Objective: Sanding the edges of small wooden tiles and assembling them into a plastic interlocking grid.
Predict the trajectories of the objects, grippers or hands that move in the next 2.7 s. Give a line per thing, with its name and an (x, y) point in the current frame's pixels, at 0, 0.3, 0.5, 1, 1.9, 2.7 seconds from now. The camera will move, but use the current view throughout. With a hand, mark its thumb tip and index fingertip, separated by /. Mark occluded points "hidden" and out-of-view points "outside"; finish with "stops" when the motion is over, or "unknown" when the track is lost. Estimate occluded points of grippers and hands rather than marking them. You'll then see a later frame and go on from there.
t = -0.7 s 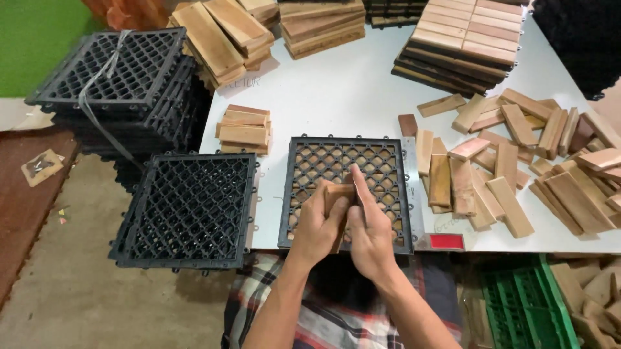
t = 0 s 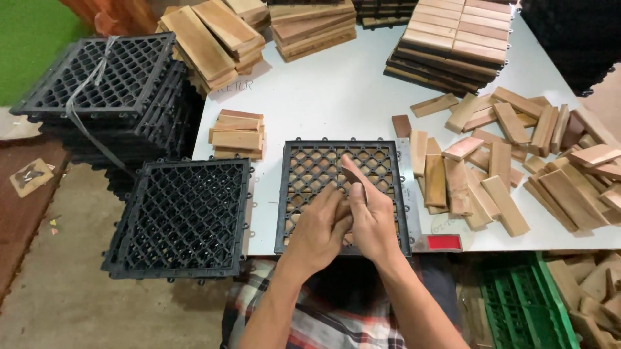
small rectangular wooden tile: (343, 208) (324, 224) (324, 229) (324, 240) (327, 224) (337, 227)
dark brown sandpaper disc: (352, 179) (361, 211) (341, 209) (350, 213) (350, 194) (355, 220)
left hand: (351, 211)/(349, 214) (325, 196)/(332, 199) (339, 209)/(340, 213) (322, 210)/(332, 217) (331, 199)/(336, 210) (337, 194)/(346, 178)
right hand: (356, 182)/(344, 156) (371, 218)/(361, 193) (341, 214)/(332, 185) (356, 220)/(339, 194) (361, 195)/(346, 178) (342, 225)/(334, 211)

